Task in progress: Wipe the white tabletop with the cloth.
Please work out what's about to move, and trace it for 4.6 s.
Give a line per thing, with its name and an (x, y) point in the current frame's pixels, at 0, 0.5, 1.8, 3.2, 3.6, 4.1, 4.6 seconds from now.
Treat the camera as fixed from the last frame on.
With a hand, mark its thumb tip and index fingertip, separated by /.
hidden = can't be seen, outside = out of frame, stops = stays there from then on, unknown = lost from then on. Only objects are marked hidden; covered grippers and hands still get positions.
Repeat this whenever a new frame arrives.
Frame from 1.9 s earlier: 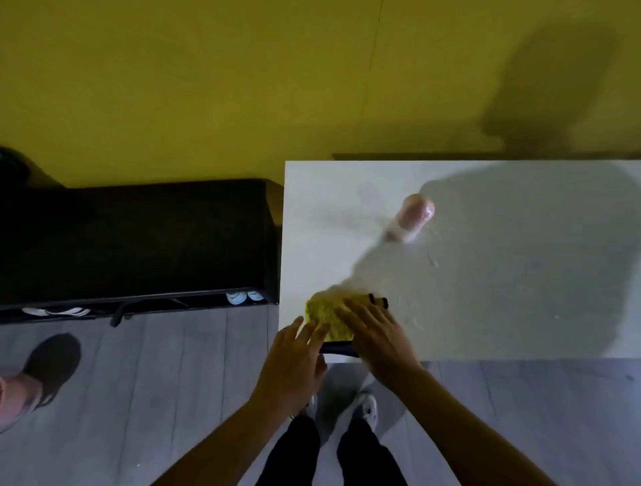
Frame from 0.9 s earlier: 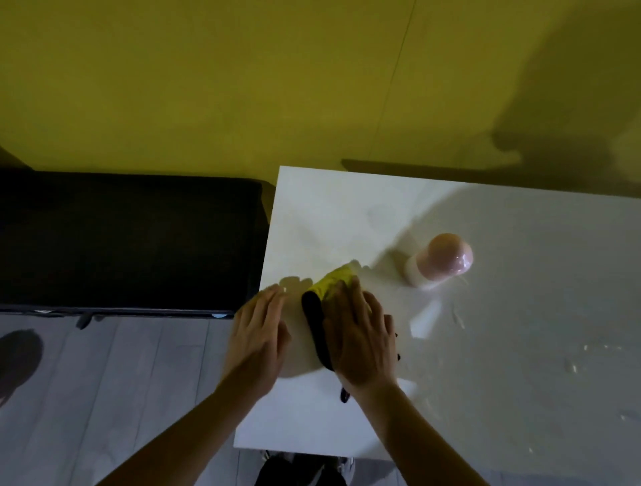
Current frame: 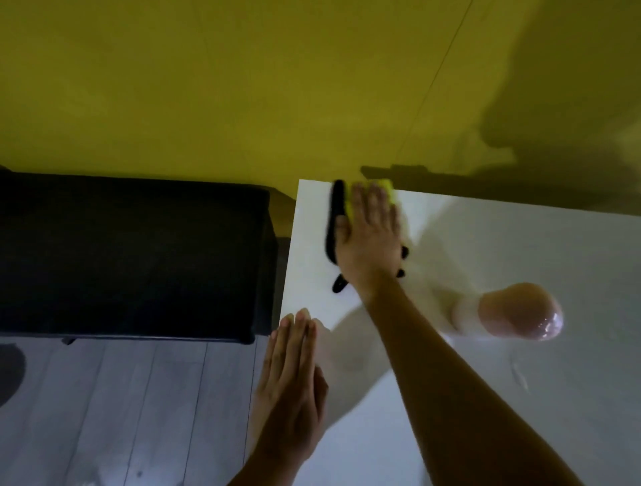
yellow cloth with black trim: (366, 226) (415, 225) (417, 327) outside outside (492, 480) (595, 455)
left hand: (318, 367)/(310, 321) (317, 362)/(309, 319) (260, 449)/(268, 403) outside/(327, 431) (304, 463)/(304, 420) (356, 479)/(358, 424) (356, 478)/(357, 422)
right hand: (346, 212)/(363, 182) (404, 213)/(430, 188) (400, 315)/(422, 283) outside/(574, 480) outside/(311, 471) (465, 464)/(507, 428) (579, 439)/(606, 405)

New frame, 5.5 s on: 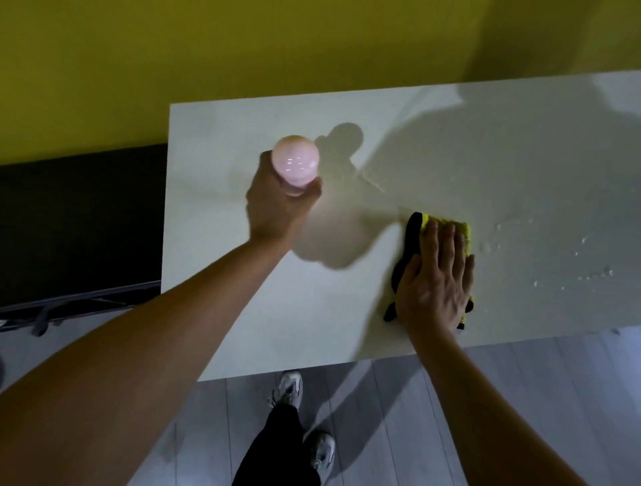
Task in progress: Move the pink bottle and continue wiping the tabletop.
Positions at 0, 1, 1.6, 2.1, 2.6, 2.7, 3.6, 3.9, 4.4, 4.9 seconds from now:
yellow cloth with black trim: (436, 269) (433, 202) (480, 276) (362, 323) (349, 281) (313, 267) (431, 187) (356, 160) (409, 126) (382, 118)
pink bottle: (293, 170) (232, 178) stops
left hand: (323, 180)/(287, 158) (244, 278)/(235, 247) (247, 280)/(240, 247) (241, 281)/(237, 249) (245, 280)/(235, 249) (246, 278)/(235, 248) (273, 255)/(278, 235) (286, 244)/(291, 216) stops
right hand: (423, 257)/(443, 225) (424, 192)/(444, 164) (467, 267)/(480, 234) (348, 321)/(335, 280) (334, 284)/(338, 235) (288, 275)/(282, 233) (414, 180)/(432, 152) (339, 157)/(339, 128) (393, 118)/(409, 92) (368, 114)/(372, 84)

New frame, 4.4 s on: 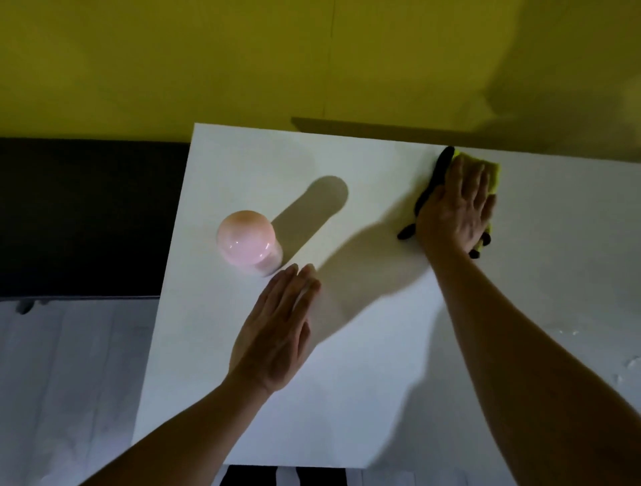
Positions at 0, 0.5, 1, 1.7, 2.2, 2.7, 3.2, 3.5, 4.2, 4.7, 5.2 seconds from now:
yellow cloth with black trim: (460, 197) (430, 181) (352, 208) (434, 206) (442, 193) (554, 217) (579, 283) (447, 310) (422, 390) (577, 432) (568, 447)
left hand: (300, 313)/(312, 278) (302, 313)/(315, 277) (304, 315)/(315, 278) (396, 314)/(403, 278) (394, 312)/(402, 275) (397, 309)/(401, 273) (394, 314)/(391, 282) (364, 350)/(363, 309) (362, 348)/(363, 308) (359, 349)/(364, 307) (364, 354)/(369, 310)
right hand: (444, 187)/(467, 159) (416, 175)/(426, 141) (335, 212)/(323, 177) (420, 212)/(409, 179) (427, 192)/(425, 157) (536, 208)/(555, 178) (562, 275)/(578, 242) (423, 315)/(435, 271) (394, 389)/(411, 346) (559, 420)/(585, 384) (541, 433)/(564, 395)

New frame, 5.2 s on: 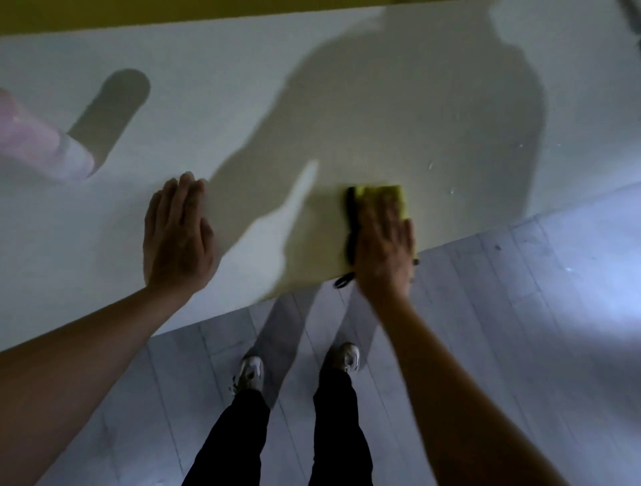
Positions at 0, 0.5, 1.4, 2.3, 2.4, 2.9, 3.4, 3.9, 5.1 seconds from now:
yellow cloth with black trim: (380, 231) (341, 223) (495, 154) (468, 120) (398, 130) (487, 103) (463, 82) (365, 68) (333, 24)
left hand: (201, 220)/(194, 180) (292, 210)/(283, 179) (339, 174)/(337, 142) (338, 170)/(332, 138) (337, 172)/(327, 138) (334, 169)/(325, 135) (332, 168)/(324, 133) (338, 147)/(321, 129) (337, 87)/(324, 62)
right hand: (362, 231)/(366, 193) (326, 238)/(313, 200) (478, 153)/(489, 118) (448, 118)/(462, 87) (385, 132)/(381, 98) (469, 98)/(486, 72) (448, 81)/(453, 49) (357, 81)/(345, 49) (323, 36)/(309, 2)

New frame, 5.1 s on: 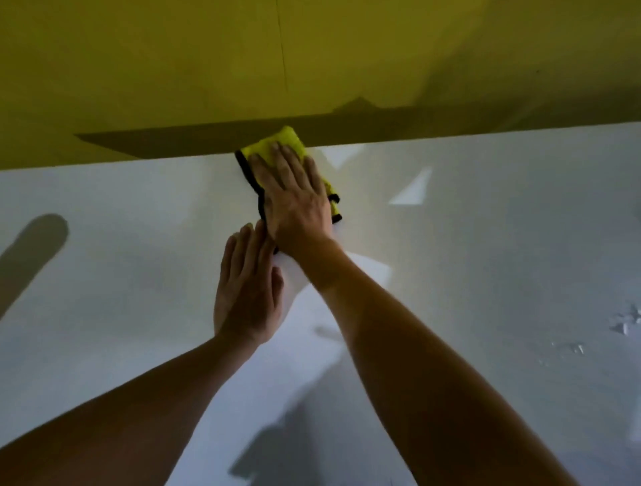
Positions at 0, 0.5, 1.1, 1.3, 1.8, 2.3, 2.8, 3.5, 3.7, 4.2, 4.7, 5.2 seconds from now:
yellow cloth with black trim: (286, 180) (442, 193) (463, 289) (387, 375) (633, 389) (616, 420) (477, 361) (523, 313) (611, 302) (547, 268) (432, 246) (415, 205)
left hand: (274, 262)/(266, 227) (275, 264)/(269, 225) (301, 295)/(300, 256) (332, 318)/(327, 276) (389, 347)/(393, 305) (390, 346)/(395, 306) (391, 345)/(390, 305) (385, 343)/(381, 302) (384, 342)/(380, 301) (381, 343)/(382, 300) (368, 242)/(354, 204) (377, 238)/(358, 195)
right hand: (270, 196)/(257, 158) (418, 189)/(439, 150) (447, 288)/(460, 248) (358, 394)/(362, 347) (608, 380)/outside (588, 413)/(610, 376) (460, 364)/(452, 327) (495, 311)/(510, 273) (588, 297)/(619, 268) (524, 269)/(539, 233) (410, 265)/(408, 222) (391, 219)/(393, 178)

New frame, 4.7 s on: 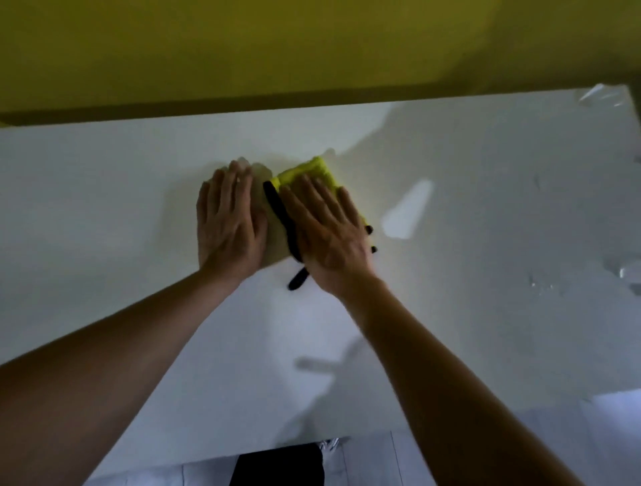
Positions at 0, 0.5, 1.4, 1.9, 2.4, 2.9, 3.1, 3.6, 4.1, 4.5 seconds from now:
yellow cloth with black trim: (317, 210) (303, 171) (453, 124) (333, 185) (403, 273) (611, 330) (474, 362) (616, 352) (563, 257) (424, 223)
left hand: (255, 209)/(244, 171) (266, 205)/(248, 162) (256, 199)/(249, 156) (258, 199)/(250, 159) (318, 239)/(320, 200) (386, 270)/(389, 231) (388, 271)/(393, 230) (391, 271)/(395, 230) (382, 267)/(378, 227) (405, 263)/(366, 224)
right hand: (297, 231)/(289, 185) (279, 186)/(278, 143) (428, 127)/(443, 90) (316, 198)/(309, 159) (378, 278)/(388, 235) (590, 323)/(614, 292) (444, 370)/(461, 325) (588, 344)/(625, 313) (537, 254)/(558, 218) (400, 238)/(395, 200)

